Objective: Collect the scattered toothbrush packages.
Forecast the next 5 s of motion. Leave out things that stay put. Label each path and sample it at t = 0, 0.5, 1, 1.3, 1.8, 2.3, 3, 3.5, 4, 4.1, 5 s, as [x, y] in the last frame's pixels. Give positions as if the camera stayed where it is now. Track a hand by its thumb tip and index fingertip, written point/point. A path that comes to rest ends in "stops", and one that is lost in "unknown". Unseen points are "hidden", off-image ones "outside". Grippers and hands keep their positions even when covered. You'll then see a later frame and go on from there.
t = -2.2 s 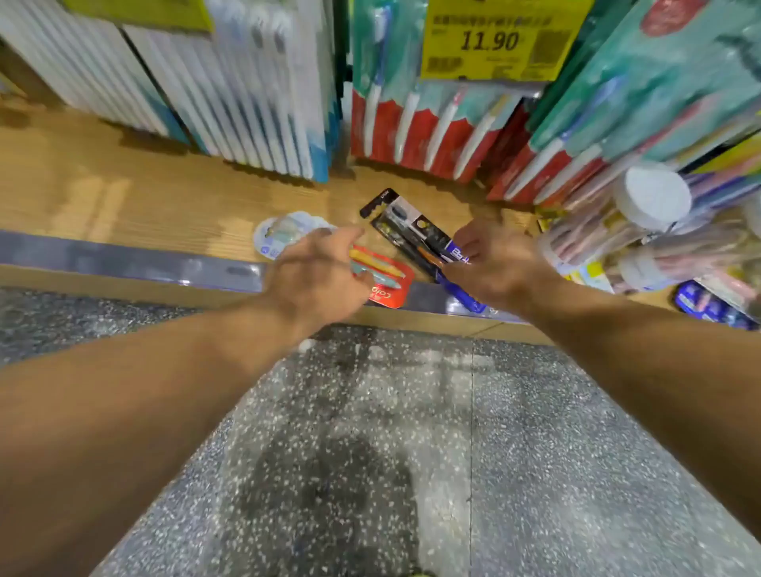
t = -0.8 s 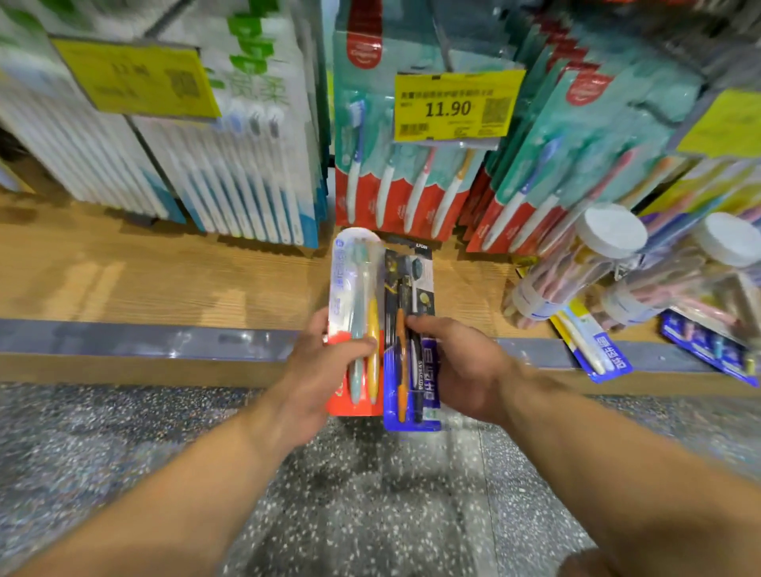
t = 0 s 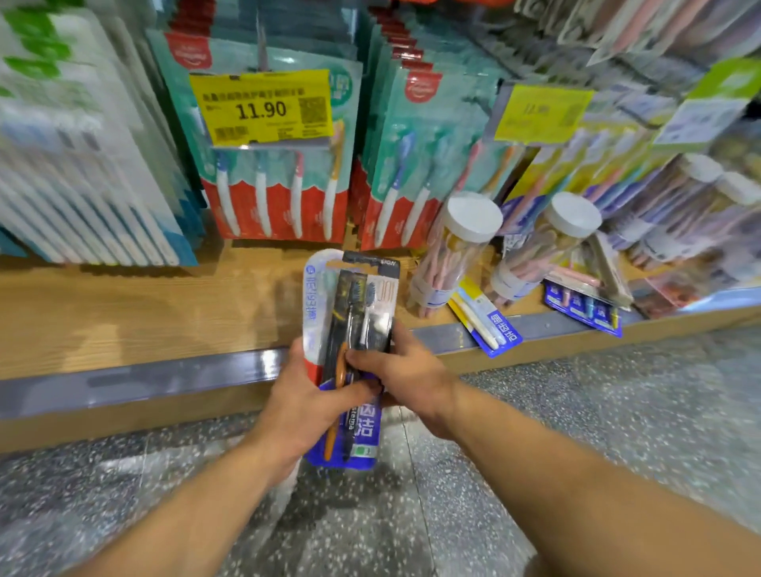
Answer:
red and white Colgate toothbrush pack: [319, 333] [365, 335] [365, 322] [357, 326] [360, 341] hidden hidden hidden hidden hidden hidden
black and blue toothbrush pack: [354, 360] [394, 365] [396, 360] [392, 363] [393, 373] [359, 340] [370, 295] [418, 268] hidden hidden hidden
yellow and blue toothbrush pack: [482, 315] [482, 315] [469, 304] [475, 325] [494, 406] [417, 341] [414, 322] [516, 302] hidden hidden hidden
left hand: [375, 391]/[343, 342] [418, 390]/[390, 348] [430, 386]/[389, 339] [417, 387]/[382, 342] [416, 401]/[384, 358] [396, 356]/[353, 300] [382, 295]/[377, 266] [526, 275]/[467, 261] unknown
right hand: [342, 354]/[352, 327] [506, 316]/[511, 327] [459, 324]/[484, 304] [458, 347]/[476, 328] [476, 448]/[471, 417] [397, 387]/[397, 352] [392, 368]/[413, 309] [536, 282]/[529, 237] unknown

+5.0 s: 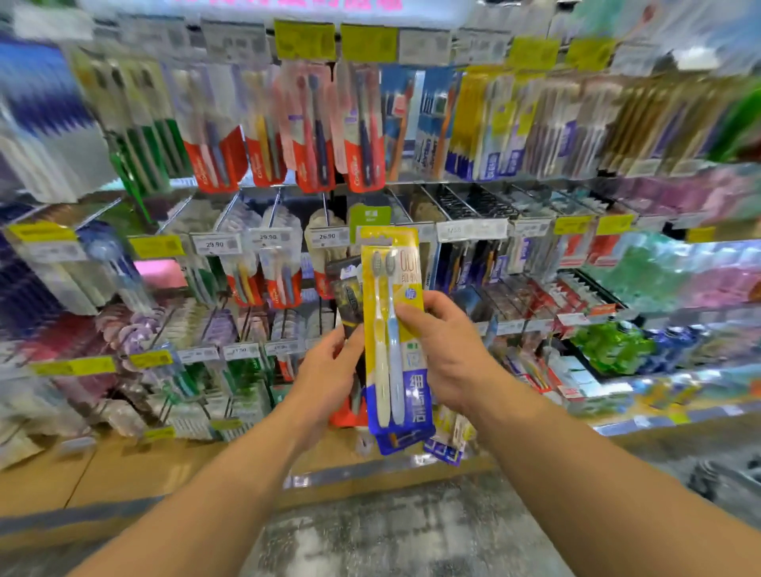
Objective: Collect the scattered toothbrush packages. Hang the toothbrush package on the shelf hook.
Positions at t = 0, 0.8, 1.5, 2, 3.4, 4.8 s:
red and white Colgate toothbrush pack: [348, 375] [539, 285] [476, 296] [443, 286] [484, 222] [471, 216]
black and blue toothbrush pack: [354, 333] [557, 236] [518, 305] [476, 295] [507, 228] [491, 221]
yellow and blue toothbrush pack: [395, 333] [608, 241] [600, 215] [529, 183] [539, 137] [526, 122]
left hand: [367, 322]/[380, 328] [593, 221]/[586, 244] [508, 274]/[504, 281] [471, 279]/[476, 285] [500, 219]/[497, 219] [490, 215]/[480, 211]
right hand: [394, 308]/[396, 306] [598, 209]/[600, 206] [604, 194]/[602, 182] [535, 171]/[529, 164] [535, 120]/[536, 114] [530, 70]/[518, 85]

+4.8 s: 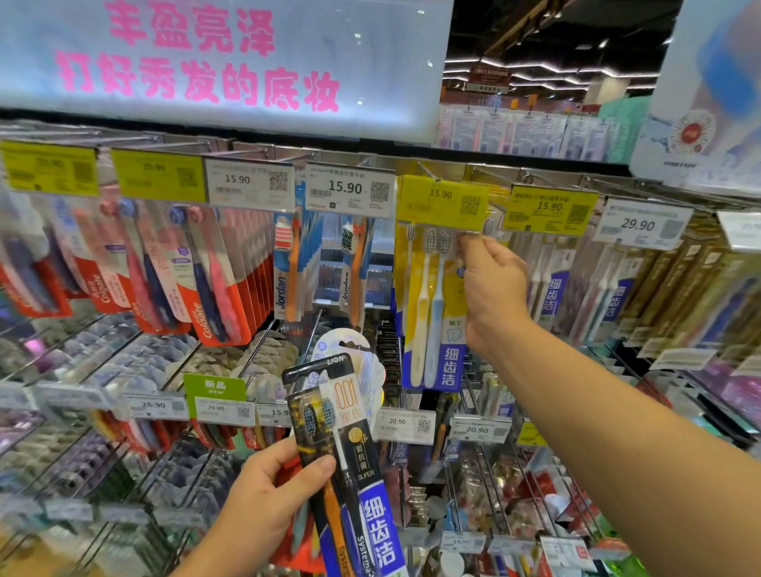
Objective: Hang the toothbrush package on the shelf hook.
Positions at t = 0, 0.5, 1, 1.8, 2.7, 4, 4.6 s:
red and white Colgate toothbrush pack: [312, 458] [298, 453] [304, 434] [320, 360] [268, 541] outside outside
black and blue toothbrush pack: [347, 473] [332, 467] [345, 447] [362, 379] [328, 416] outside outside
yellow and blue toothbrush pack: [439, 300] [426, 295] [419, 285] [425, 276] stops
left hand: [338, 469]/[345, 438] [331, 459]/[333, 441] [328, 435]/[341, 423] [348, 346]/[363, 358] [270, 547]/[300, 551] outside outside
right hand: [452, 219]/[435, 238] [441, 220]/[427, 251] [437, 233]/[442, 238] [370, 340]/[374, 350] [333, 368]/[326, 379] outside outside

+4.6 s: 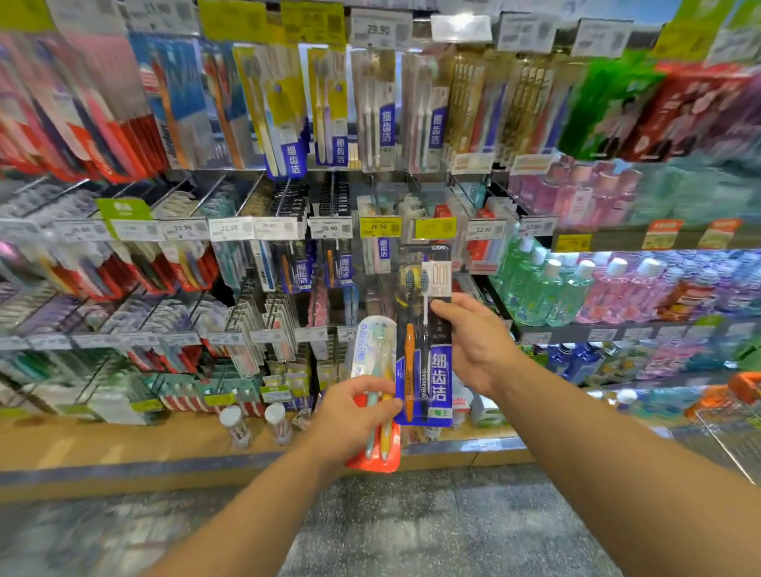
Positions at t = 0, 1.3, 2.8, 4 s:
red and white Colgate toothbrush pack: [376, 393] [304, 353] [293, 345] [307, 314]
black and blue toothbrush pack: [424, 334] [338, 308] [334, 273] [333, 265]
left hand: [401, 402]/[400, 390] [318, 353]/[316, 353] [305, 342]/[307, 345] [307, 313]/[313, 313]
right hand: [430, 307]/[425, 304] [333, 260]/[339, 253] [336, 229]/[333, 222] [337, 252]/[334, 261]

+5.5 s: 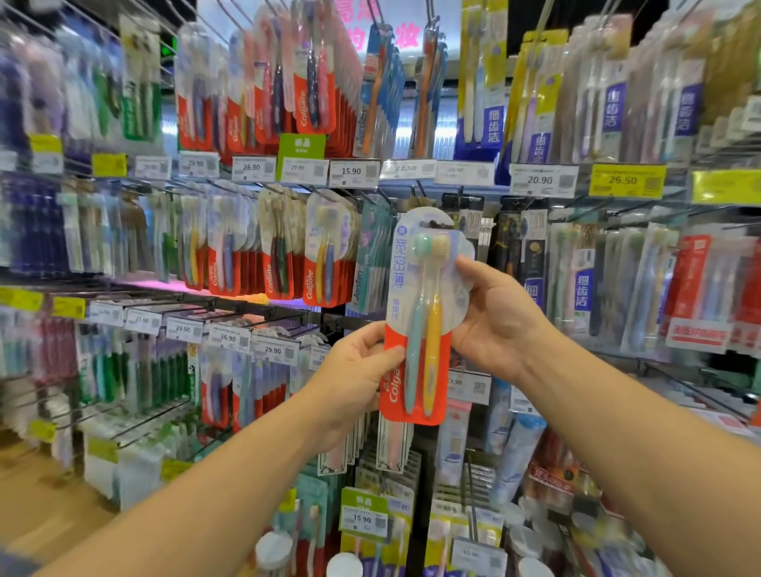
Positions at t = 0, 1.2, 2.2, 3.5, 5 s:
red and white Colgate toothbrush pack: [422, 316] [320, 356] [467, 338] [644, 341] [492, 28]
left hand: [406, 346]/[421, 331] [302, 376]/[316, 368] [452, 363]/[466, 356] [614, 367]/[626, 355] [458, 68]/[480, 66]
right hand: [453, 262]/[423, 265] [385, 287]/[341, 318] [507, 320]/[496, 311] [682, 309]/[654, 293] outside

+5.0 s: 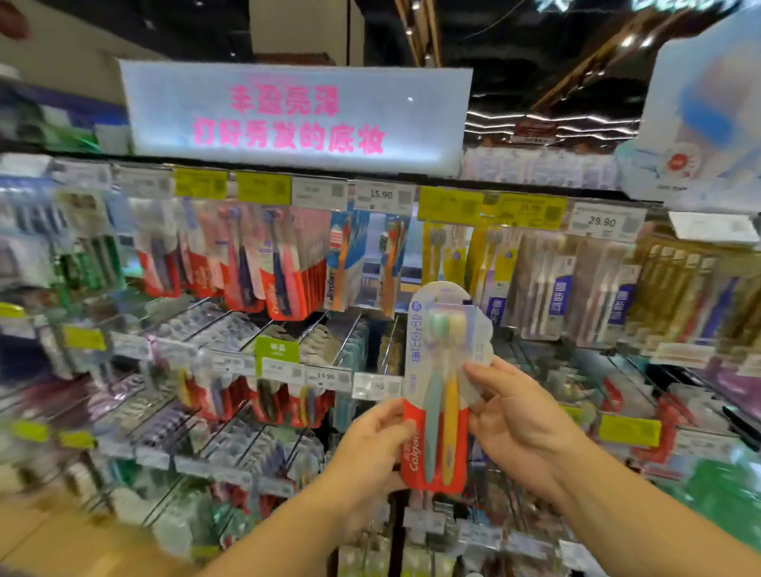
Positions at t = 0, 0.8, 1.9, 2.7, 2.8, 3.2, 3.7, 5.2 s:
red and white Colgate toothbrush pack: [440, 387] [256, 390] [202, 547] [155, 533] [157, 518] [166, 488] [180, 448] [217, 475]
left hand: [411, 421]/[430, 411] [229, 415]/[251, 413] outside/[202, 572] [132, 564]/[156, 546] [131, 552]/[152, 531] [138, 521]/[153, 499] [152, 480]/[166, 464] [200, 504]/[202, 494]
right hand: [463, 365]/[445, 351] [269, 367]/[268, 366] [249, 512]/[218, 519] [205, 490]/[172, 501] [203, 478]/[175, 487] [185, 450]/[173, 456] [210, 407]/[187, 417] [233, 437]/[228, 437]

